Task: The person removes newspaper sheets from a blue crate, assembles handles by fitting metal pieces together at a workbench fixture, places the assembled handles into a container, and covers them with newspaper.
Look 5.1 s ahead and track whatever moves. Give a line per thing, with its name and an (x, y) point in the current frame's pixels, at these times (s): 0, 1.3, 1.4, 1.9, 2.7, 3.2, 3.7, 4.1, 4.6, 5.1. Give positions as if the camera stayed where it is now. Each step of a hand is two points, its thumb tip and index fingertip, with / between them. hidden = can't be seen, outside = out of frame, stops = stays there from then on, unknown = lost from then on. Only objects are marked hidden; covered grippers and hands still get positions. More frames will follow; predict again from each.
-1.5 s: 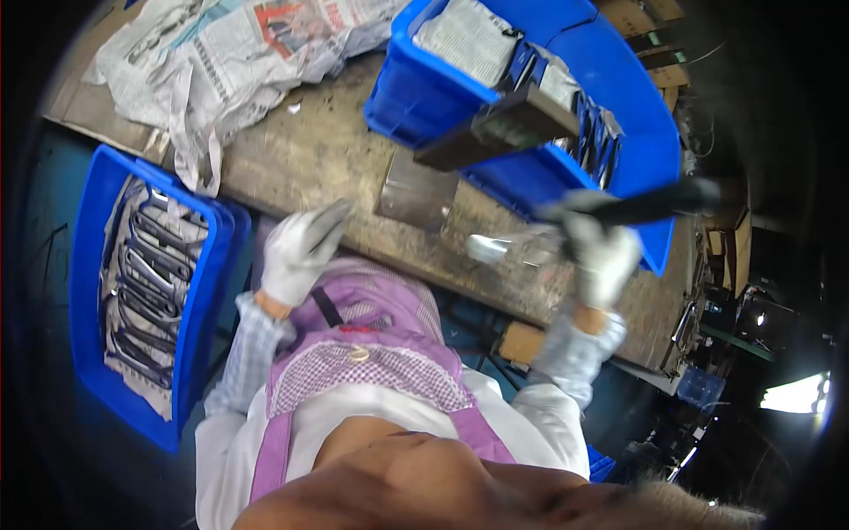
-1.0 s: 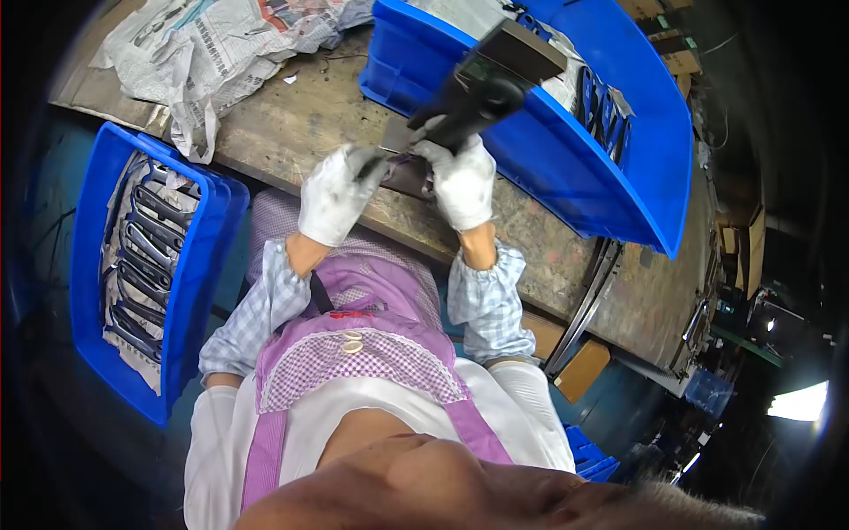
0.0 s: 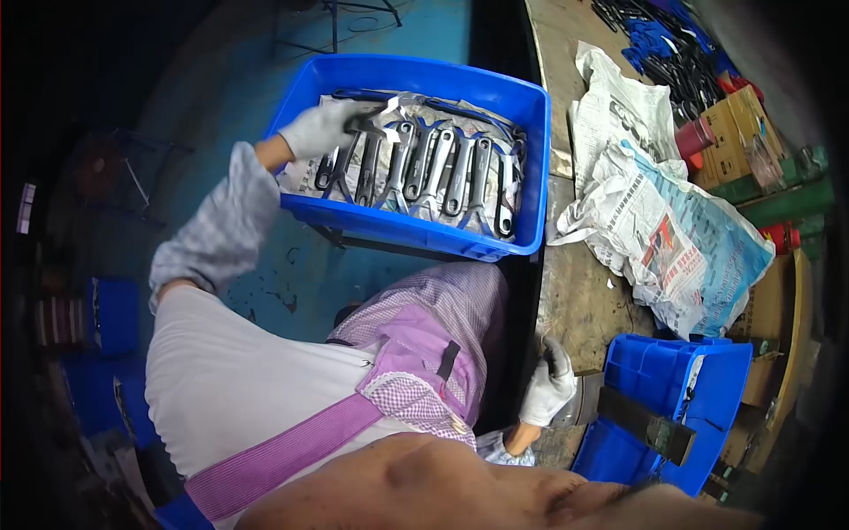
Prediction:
black pan handle with metal bracket: (678, 428) (678, 428) (672, 436) (696, 528) (629, 424) (611, 464) (573, 464) hidden hidden hidden
crumpled newspaper with blue and red print: (670, 241) (670, 241) (670, 241) (670, 241) (670, 241) (691, 264) (687, 236) (625, 149) (411, 135) (420, 146)
left hand: (356, 139)/(362, 124) (387, 111)/(384, 90) (433, 113)/(430, 88) (553, 399)/(583, 392) (565, 398)/(567, 377) (641, 302)/(669, 280) (650, 226)/(661, 219) (540, 126)/(593, 136) (341, 193)/(365, 160) (354, 151)/(370, 111)
right hand: (543, 360)/(546, 342) (683, 437)/(692, 419) (682, 423)/(688, 412) (695, 529)/(688, 525) (595, 426)/(610, 419) (584, 441)/(601, 437) (549, 475)/(570, 479) (596, 436)/(608, 427) (447, 198)/(456, 166) (437, 198)/(450, 167)

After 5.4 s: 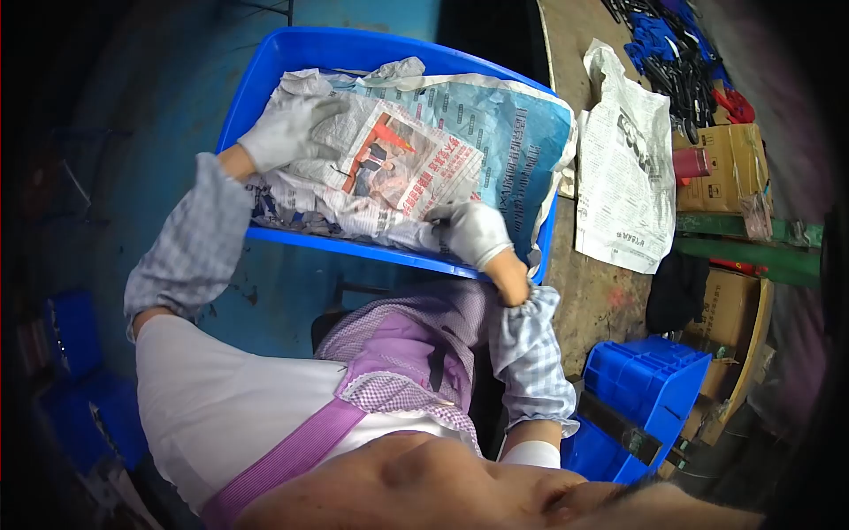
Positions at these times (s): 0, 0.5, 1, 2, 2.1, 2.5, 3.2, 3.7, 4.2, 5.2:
crumpled newspaper with blue and red print: (418, 156) (396, 157) (404, 148) (397, 142) (393, 147) (399, 154) (391, 152) (393, 151) (404, 142) (410, 157)
left hand: (329, 160)/(341, 102) (268, 214)/(284, 176) (322, 95)/(325, 52) (326, 226)/(368, 187) (322, 228)/(363, 189) (323, 220)/(367, 174) (280, 207)/(293, 159) (260, 102)/(254, 96) (313, 95)/(327, 92) (272, 161)/(269, 148)
right hand: (433, 229)/(432, 216) (492, 222)/(470, 216) (375, 224)/(367, 175) (421, 230)/(411, 203) (489, 207)/(492, 172) (501, 244)/(492, 238) (452, 252)/(437, 230) (540, 212)/(525, 193) (414, 239)/(389, 194) (409, 238)/(397, 190)

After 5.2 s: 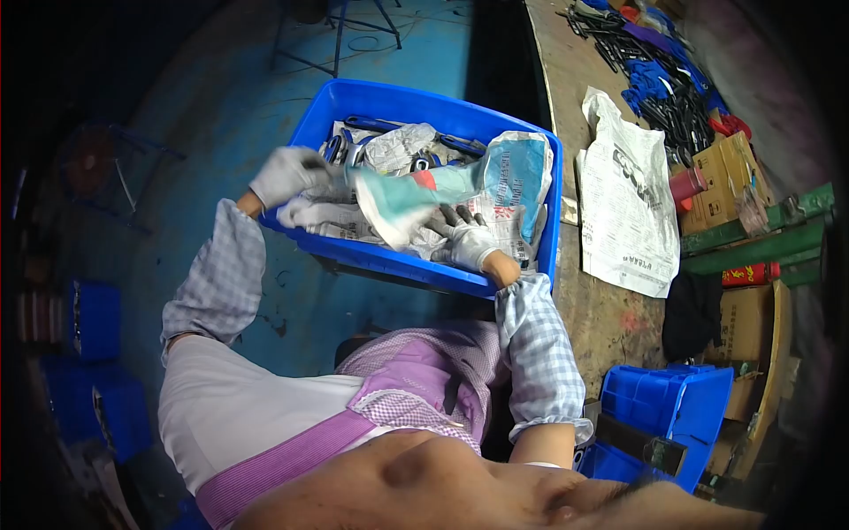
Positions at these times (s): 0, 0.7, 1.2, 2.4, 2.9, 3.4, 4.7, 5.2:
black pan handle with metal bracket: hidden hidden hidden hidden hidden hidden (583, 483) (568, 470)
crumpled newspaper with blue and red print: (438, 201) (422, 194) (446, 198) (426, 176) (424, 187) (416, 183) (436, 182) (432, 183)
left hand: (327, 177)/(325, 168) (319, 176)/(314, 168) (376, 143)/(360, 138) (376, 161)/(382, 136) (368, 99)/(364, 92) (339, 150)/(346, 132) (393, 234)/(424, 220) (393, 231)/(425, 214)
right hand: (434, 260)/(425, 219) (394, 219)/(385, 212) (412, 218)/(420, 213) (359, 196)/(367, 173) (480, 236)/(466, 213) (447, 237)/(448, 200) (566, 333)/(576, 311) (546, 496)/(562, 490)

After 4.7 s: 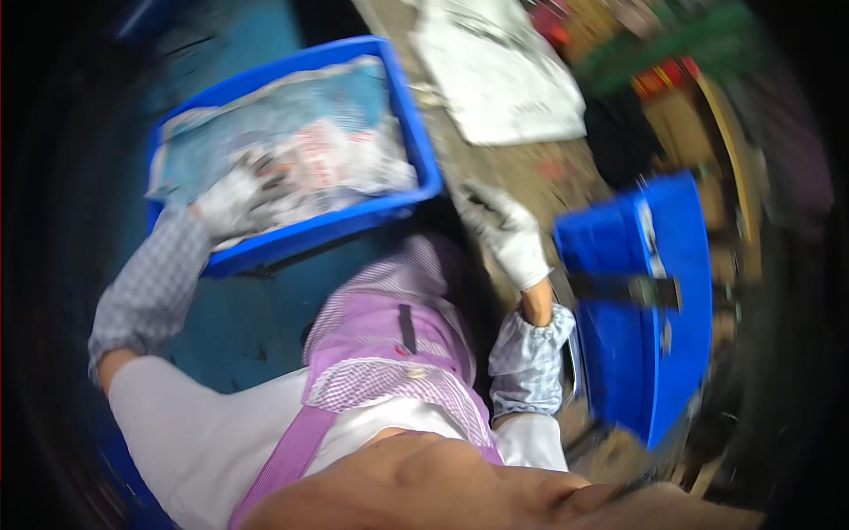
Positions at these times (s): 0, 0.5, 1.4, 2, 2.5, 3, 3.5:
black pan handle with metal bracket: (573, 364) (565, 347) (230, 197) (248, 187) stops
black pan handle with metal bracket: hidden hidden hidden (668, 331) (648, 332) (596, 337) (591, 291)
left hand: (263, 218)/(282, 188) (260, 215)/(280, 182) (218, 142)/(215, 125) (439, 193)/(451, 155) (553, 268)/(558, 261) (525, 285)/(537, 278) (541, 301)/(532, 286)
right hand: (466, 215)/(467, 187) (560, 382)/(573, 368) (255, 182)/(231, 177) (508, 303)/(509, 288) (636, 327)/(644, 344) (579, 322)/(577, 319) (575, 305)/(579, 297)

